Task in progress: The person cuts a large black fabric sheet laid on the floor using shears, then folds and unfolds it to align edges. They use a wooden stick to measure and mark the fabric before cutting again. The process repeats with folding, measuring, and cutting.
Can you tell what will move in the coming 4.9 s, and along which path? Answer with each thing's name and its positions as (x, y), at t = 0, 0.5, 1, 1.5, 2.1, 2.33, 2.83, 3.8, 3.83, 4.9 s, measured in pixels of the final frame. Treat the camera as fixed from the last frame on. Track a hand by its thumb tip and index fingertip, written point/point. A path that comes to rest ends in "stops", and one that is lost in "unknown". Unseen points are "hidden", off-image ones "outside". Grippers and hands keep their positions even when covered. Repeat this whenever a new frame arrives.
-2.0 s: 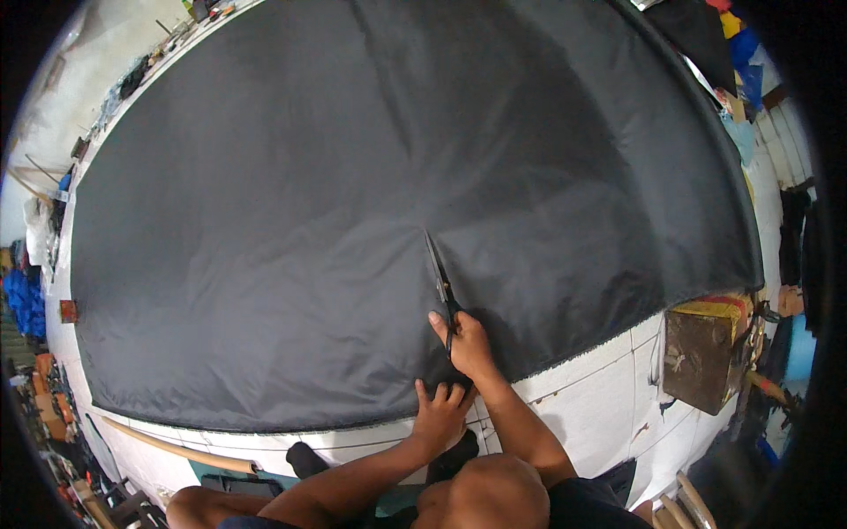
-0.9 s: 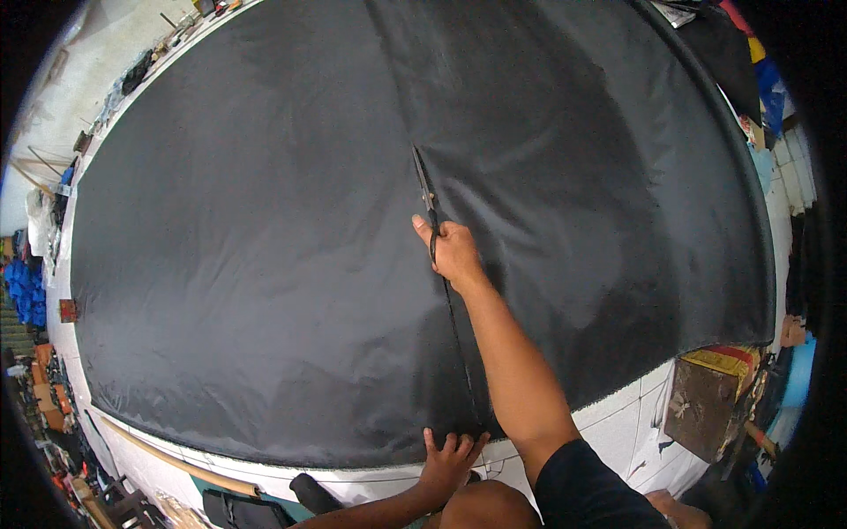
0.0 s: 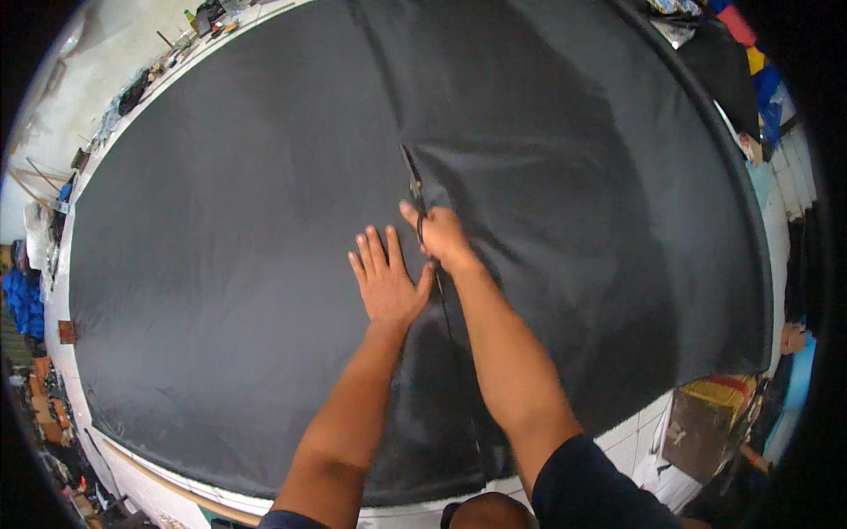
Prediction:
black-handled shears: (416, 193) (413, 159) (399, 107) (381, 55) (387, 49) (374, 47) (368, 14) outside outside (519, 159)
left hand: (426, 264)/(388, 231) (438, 280)/(398, 243) (448, 307)/(406, 270) (451, 316)/(409, 279) (378, 151)/(358, 136) (369, 96)/(349, 81) (378, 106)/(357, 90) (384, 120)/(362, 107) (384, 119)/(363, 106) (371, 105)/(345, 87)
right hand: (400, 207)/(421, 232) (414, 223)/(431, 245) (401, 171)/(419, 196) (380, 107)/(397, 131) (384, 95)/(399, 115) (377, 97)/(394, 120) (374, 59)/(388, 81) (356, 10)/(367, 21) (356, 9)/(367, 21) (513, 211)/(541, 205)

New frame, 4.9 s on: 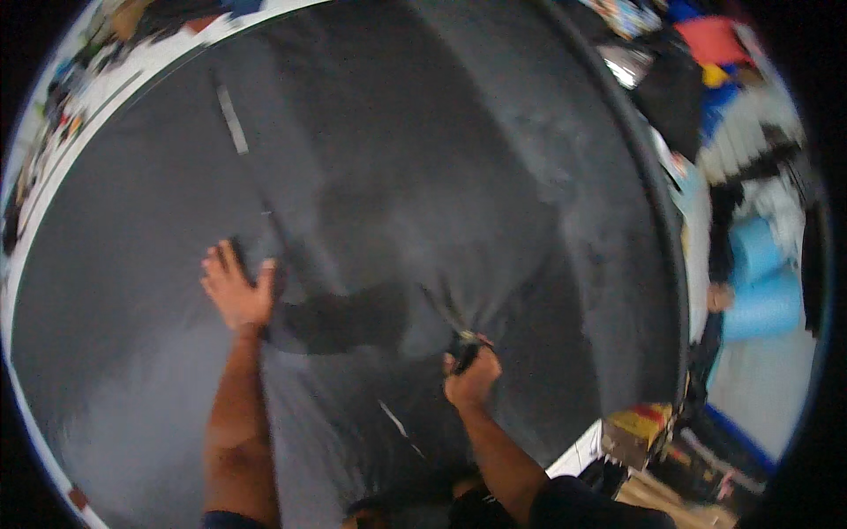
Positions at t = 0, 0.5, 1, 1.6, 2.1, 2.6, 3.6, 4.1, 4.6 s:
black-handled shears: (457, 331) (517, 399) (530, 495) stops
large black fabric sheet with roll: (457, 212) (457, 212) (457, 212) (519, 350) (603, 261) (674, 190) (773, 314) (749, 426) hidden
left hand: (266, 263)/(225, 242) (302, 512)/(289, 493) outside outside outside (678, 344)/(663, 321) unknown
right hand: (450, 355)/(475, 340) (476, 406)/(496, 391) (507, 500)/(515, 493) (478, 482)/(484, 468) (628, 430)/(615, 422) (680, 477)/(679, 455) outside outside unknown

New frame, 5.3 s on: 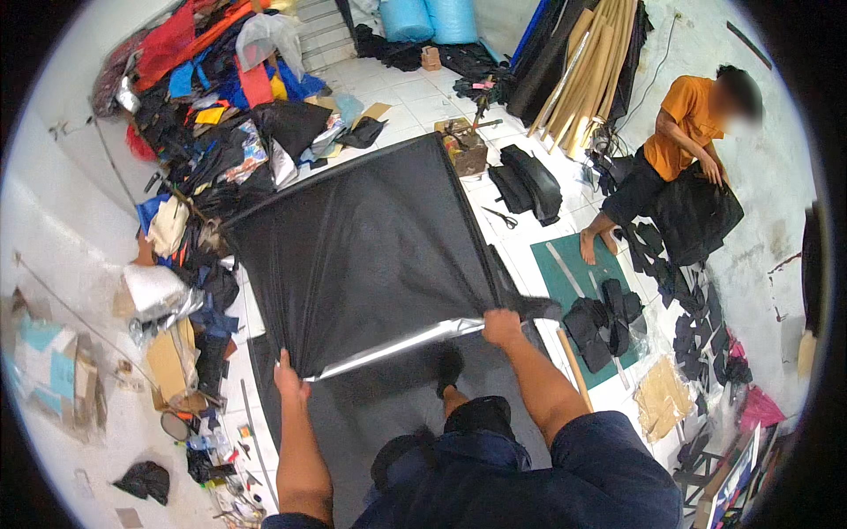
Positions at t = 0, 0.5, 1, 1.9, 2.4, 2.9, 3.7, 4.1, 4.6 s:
large black fabric sheet with roll: (371, 258) (384, 342) (425, 414) (405, 511) outside outside outside outside outside
left hand: (282, 350)/(291, 346) (308, 456)/(315, 447) outside outside outside outside outside unknown
right hand: (488, 328)/(491, 322) (512, 427)/(515, 418) (555, 522)/(557, 516) (593, 492)/(597, 479) (591, 500)/(593, 489) outside outside outside outside

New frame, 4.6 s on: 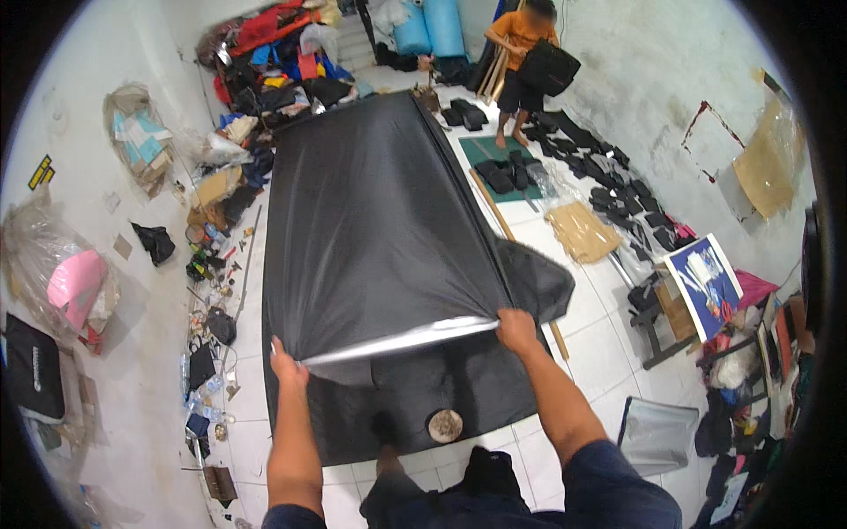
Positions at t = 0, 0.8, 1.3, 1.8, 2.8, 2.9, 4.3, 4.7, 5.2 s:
large black fabric sheet with roll: (384, 225) (398, 291) (415, 329) (413, 346) (395, 330) (394, 329) (402, 381) (403, 388) (408, 390)
round red can weight: (445, 425) (445, 425) (445, 425) (445, 425) (445, 425) (445, 425) (457, 470) stops
left hand: (277, 338)/(287, 335) (355, 468)/(342, 472) (349, 450)/(332, 444) (351, 435)/(336, 435) (348, 438)/(341, 434) (348, 441)/(339, 441) (373, 443)/(367, 441) (371, 442)/(370, 440) (370, 471)/(369, 471)
right hand: (501, 324)/(502, 322) (568, 424)/(569, 422) (546, 415)/(546, 407) (541, 399)/(541, 394) (543, 377)/(542, 369) (545, 385)/(543, 377) (461, 475)/(466, 465) (467, 482)/(466, 474) (478, 434)/(485, 431)

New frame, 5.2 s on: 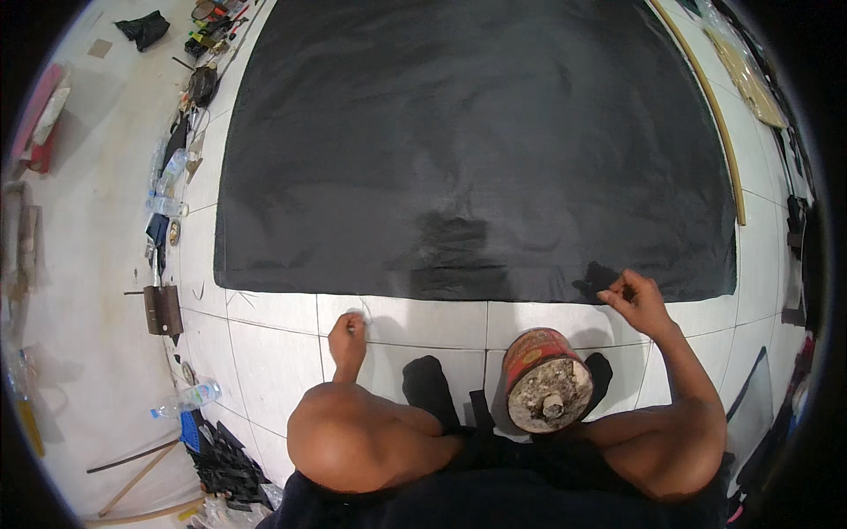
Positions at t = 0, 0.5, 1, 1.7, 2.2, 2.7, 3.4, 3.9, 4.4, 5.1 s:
large black fabric sheet with roll: (470, 145) (526, 123) (529, 98) (560, 98) (563, 119) (571, 114) (556, 129) (556, 132) (557, 113) (425, 111)
left hand: (358, 319)/(357, 317) (270, 340)/(256, 335) (354, 263)/(329, 244) (369, 274)/(337, 247) (358, 276)/(332, 250) (367, 286)/(337, 256) (355, 286)/(330, 258) (356, 287)/(330, 259) (355, 293)/(325, 260) (375, 258)/(342, 241)
right hand: (603, 297)/(617, 295) (665, 275)/(674, 269) (685, 251)/(699, 250) (718, 247)/(725, 249) (716, 266)/(721, 271) (716, 272)/(722, 277) (721, 270)/(721, 274) (721, 272)/(721, 274) (694, 250)/(707, 239) (597, 285)/(604, 253)

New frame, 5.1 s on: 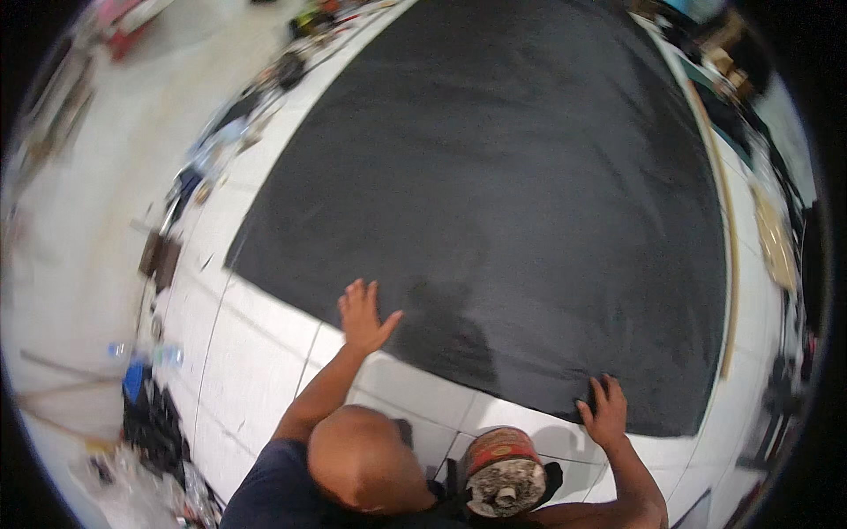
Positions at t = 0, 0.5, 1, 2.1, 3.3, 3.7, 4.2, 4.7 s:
large black fabric sheet with roll: (496, 205) (454, 208) (439, 213) (567, 102) stops
round red can weight: (503, 473) (503, 473) (503, 473) (499, 469) (532, 348) (544, 352) stops
left hand: (400, 315)/(376, 287) (303, 268)/(279, 265) (292, 258)/(270, 250) (418, 324)/(404, 287) (466, 368)/(453, 342) (329, 507)/(314, 472) (687, 519)/(630, 477) (703, 347)/(643, 345)
right hand: (581, 408)/(597, 383) (592, 414)/(610, 378) (599, 423)/(617, 390) (504, 506)/(492, 488) (502, 390)/(517, 368) outside unknown

